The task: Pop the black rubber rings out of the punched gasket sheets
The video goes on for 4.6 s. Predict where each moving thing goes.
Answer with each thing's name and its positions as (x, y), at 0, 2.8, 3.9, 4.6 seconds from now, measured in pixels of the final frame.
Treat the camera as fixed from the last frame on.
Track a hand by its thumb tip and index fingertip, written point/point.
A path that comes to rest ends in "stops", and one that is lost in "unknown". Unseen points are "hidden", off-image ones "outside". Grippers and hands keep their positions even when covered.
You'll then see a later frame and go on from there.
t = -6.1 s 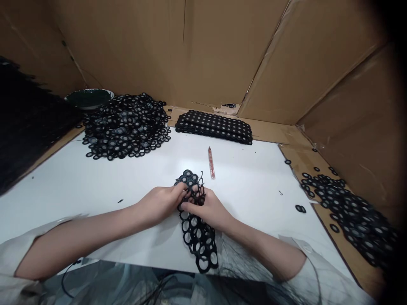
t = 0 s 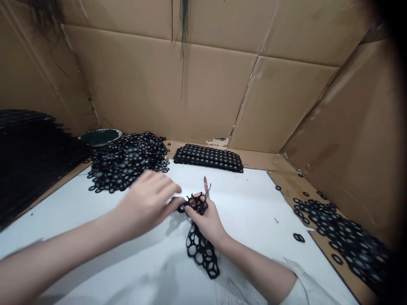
black punched rubber gasket sheet: (199, 237) (197, 242) (198, 243) (196, 247)
right hand: (188, 207)/(191, 201) (189, 210)/(190, 204) (190, 215)/(184, 207) (185, 214)/(187, 208)

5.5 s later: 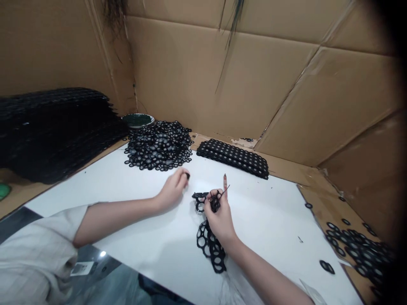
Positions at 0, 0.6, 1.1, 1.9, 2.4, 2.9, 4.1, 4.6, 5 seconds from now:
left hand: (189, 178)/(193, 180) (186, 179)/(189, 174) (192, 198)/(200, 191) (192, 191)/(197, 188) (193, 189)/(194, 197) (194, 200)/(195, 200) (195, 198)/(200, 198) (172, 157)/(176, 161) (157, 141)/(158, 132)
right hand: (207, 198)/(210, 196) (207, 199)/(213, 189) (201, 197)/(202, 198) (199, 200)/(204, 202) (200, 204)/(204, 202) (202, 199)/(208, 200) (200, 201)/(204, 201) stops

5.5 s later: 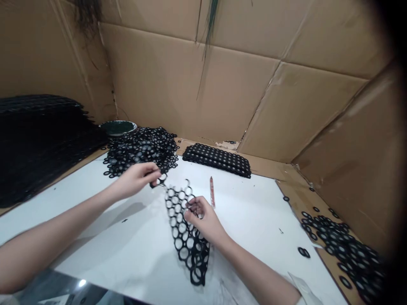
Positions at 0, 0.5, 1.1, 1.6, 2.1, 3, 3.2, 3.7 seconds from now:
black punched rubber gasket sheet: (186, 230) (159, 213) (81, 131) outside outside outside outside outside
left hand: (163, 175)/(159, 182) (103, 170)/(102, 173) outside outside outside outside outside outside
right hand: (184, 214)/(190, 206) (183, 228)/(189, 222) (137, 113)/(141, 107) (31, 68)/(41, 70) (3, 109)/(25, 108) unknown

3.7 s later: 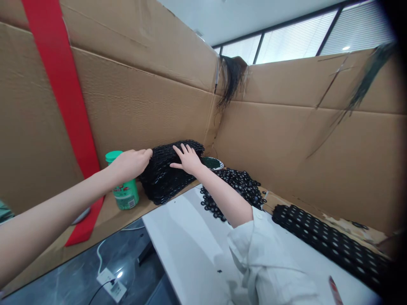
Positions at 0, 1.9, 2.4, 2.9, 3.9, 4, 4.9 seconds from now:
black punched rubber gasket sheet: (172, 150) (228, 155) stops
black rubber gasket sheet with rings: (328, 236) (328, 236) (328, 236) (328, 236) (338, 234) (340, 232) (281, 256)
right hand: (170, 166)/(175, 146) (301, 292)/(306, 281) outside/(313, 289) outside/(320, 296) outside/(321, 299) outside/(321, 298) (304, 292)/(313, 247)

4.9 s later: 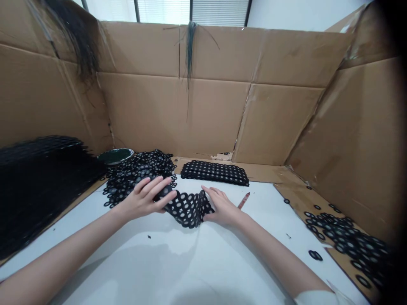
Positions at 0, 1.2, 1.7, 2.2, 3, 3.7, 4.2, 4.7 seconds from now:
black rubber gasket sheet with rings: (188, 208) (187, 196) (187, 187) (190, 203) (194, 194) stops
left hand: (168, 209)/(175, 195) (153, 190)/(151, 193) (151, 183)/(149, 185) (158, 193)/(152, 176) (155, 191)/(154, 185) (158, 191)/(155, 188) stops
right hand: (205, 220)/(203, 187) (223, 182)/(222, 190) (228, 182)/(229, 188) (228, 206)/(231, 194) (237, 198)/(237, 196) stops

